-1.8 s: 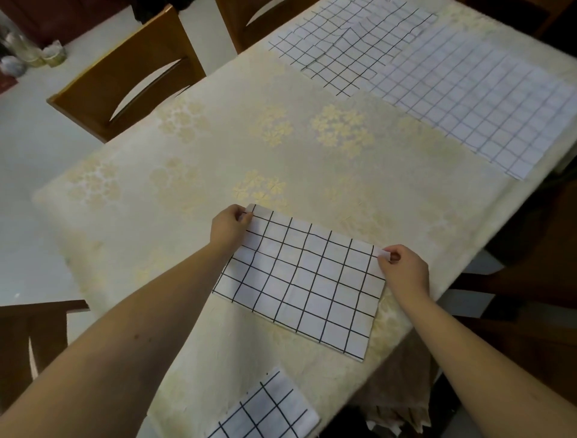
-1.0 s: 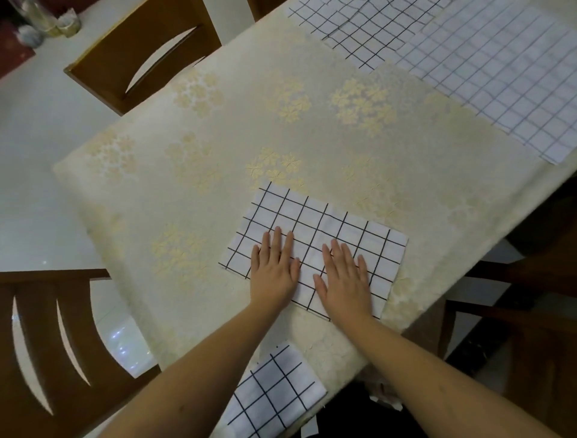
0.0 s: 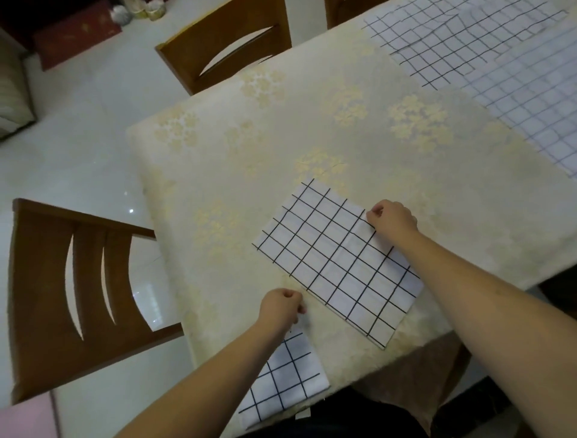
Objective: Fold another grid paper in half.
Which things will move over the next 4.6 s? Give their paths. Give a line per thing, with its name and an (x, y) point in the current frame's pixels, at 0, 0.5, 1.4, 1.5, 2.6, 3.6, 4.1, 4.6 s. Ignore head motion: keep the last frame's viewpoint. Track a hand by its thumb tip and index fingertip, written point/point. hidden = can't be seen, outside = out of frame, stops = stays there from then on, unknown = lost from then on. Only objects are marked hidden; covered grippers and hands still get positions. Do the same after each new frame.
white paper with black grid: (340, 261) (343, 259) (336, 252) (336, 255) (330, 247) (318, 278) (318, 269) (318, 275)
left hand: (294, 296)/(302, 303) (308, 288)/(310, 290) (297, 255)/(300, 259) (295, 250)/(298, 255) (275, 264)/(269, 259) (260, 294)/(264, 296) (260, 292)/(262, 295) (261, 286)/(264, 294)
right hand: (369, 211)/(373, 213) (362, 212)/(375, 219) (381, 205)/(376, 222) (376, 203)/(372, 217) (385, 262)/(389, 260) (358, 304)/(369, 288) (302, 303)/(308, 268) (350, 257)/(358, 240)

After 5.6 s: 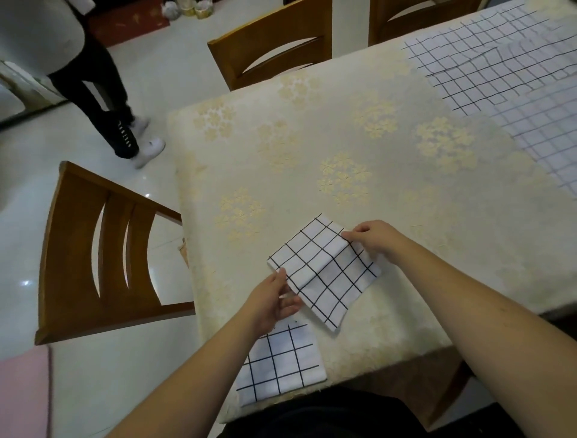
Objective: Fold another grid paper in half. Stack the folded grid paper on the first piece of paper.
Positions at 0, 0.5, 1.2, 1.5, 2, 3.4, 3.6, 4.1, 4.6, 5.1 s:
white paper with black grid: (325, 268) (328, 214) (342, 258) (339, 262) (323, 286) (272, 370) (274, 366) (270, 368) (265, 363) (265, 363)
left hand: (287, 270)/(292, 278) (289, 221)/(292, 226) (310, 273)/(301, 272) (307, 277)/(302, 273) (289, 303)/(283, 287) (232, 371)/(233, 374) (233, 367)/(234, 371) (242, 368)/(238, 353) (270, 368)/(256, 335) (267, 383)/(237, 345)
right hand: (341, 233)/(351, 241) (370, 211)/(372, 205) (385, 270)/(393, 267) (375, 265)/(382, 266) (355, 298)/(351, 290) (310, 362)/(316, 360) (311, 357)/(317, 356) (298, 354)/(304, 335) (274, 361)/(276, 326) (288, 354)/(290, 319)

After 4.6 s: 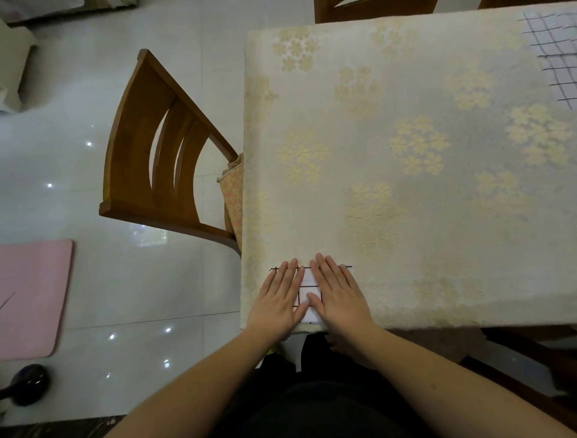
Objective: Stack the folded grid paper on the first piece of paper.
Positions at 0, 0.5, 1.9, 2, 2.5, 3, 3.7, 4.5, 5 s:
left hand: (305, 299)/(296, 268) (300, 310)/(275, 272) (43, 358)/(46, 328) (0, 374)/(23, 337) outside outside outside outside outside
right hand: (311, 294)/(317, 265) (325, 292)/(331, 263) (56, 333)/(71, 301) (26, 344)/(46, 308) (14, 292)/(34, 257) (9, 189)/(32, 166) outside outside outside

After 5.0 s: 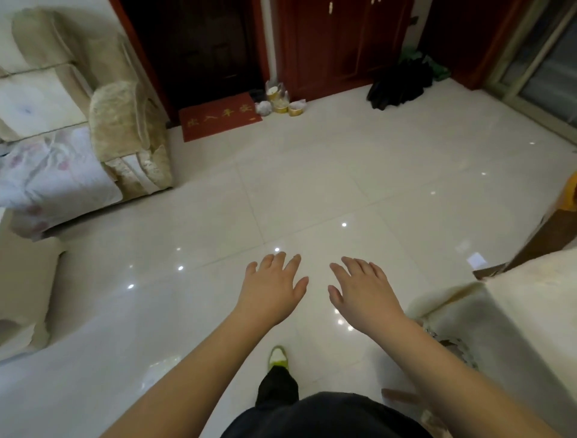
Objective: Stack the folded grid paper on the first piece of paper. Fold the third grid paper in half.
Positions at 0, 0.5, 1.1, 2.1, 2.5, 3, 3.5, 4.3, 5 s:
left hand: (305, 274)/(296, 249) (330, 201)/(331, 184) (454, 152)/(461, 140) (510, 74)/(516, 72) (560, 72)/(567, 71) outside outside outside outside
right hand: (335, 299)/(341, 279) (350, 215)/(360, 201) (471, 167)/(484, 160) (524, 81)/(538, 79) (567, 83)/outside outside outside outside outside

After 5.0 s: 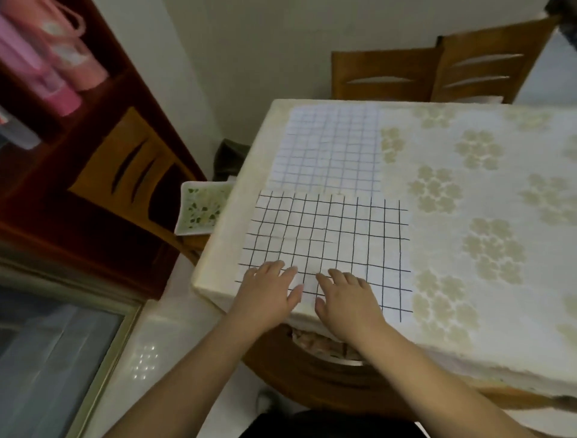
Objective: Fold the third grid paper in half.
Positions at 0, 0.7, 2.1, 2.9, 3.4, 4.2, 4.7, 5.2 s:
creased white paper with black grid: (326, 250) (326, 250) (326, 250) (317, 249) (317, 251) (313, 244) (321, 213) (305, 245)
left hand: (300, 282)/(295, 261) (266, 263)/(279, 248) (307, 229)/(318, 228) (321, 198)/(325, 195) (329, 199)/(326, 201) (330, 171)/(326, 174) (326, 130)/(319, 145) (291, 197)/(293, 198)
right hand: (316, 294)/(318, 268) (272, 293)/(291, 279) (301, 296)/(316, 296) (311, 294)/(311, 294) (314, 295)/(309, 294) (333, 296)/(324, 294) (324, 268)/(321, 272) (264, 286)/(275, 292)

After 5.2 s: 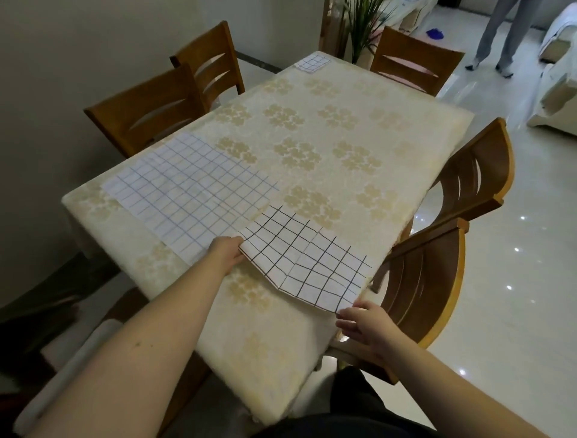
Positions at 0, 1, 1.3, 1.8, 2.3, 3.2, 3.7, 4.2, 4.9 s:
creased white paper with black grid: (305, 258) (311, 262) (328, 266) (340, 269) (336, 274) (339, 282) (329, 279) (299, 280) (292, 317)
left hand: (244, 245)/(244, 244) (269, 254)/(265, 261) (293, 272)/(295, 262) (334, 313)/(316, 283) (307, 263)/(296, 251) (314, 271)/(305, 269) (299, 267)/(292, 267) (264, 288)/(259, 284) (257, 304)/(251, 293)
right hand: (340, 311)/(345, 305) (343, 264)/(336, 266) (345, 261)/(333, 267) (373, 248)/(350, 263) (368, 282)/(362, 289) (361, 284)/(360, 282) (353, 269)/(348, 267) (329, 272)/(317, 269) (311, 285)/(308, 272)

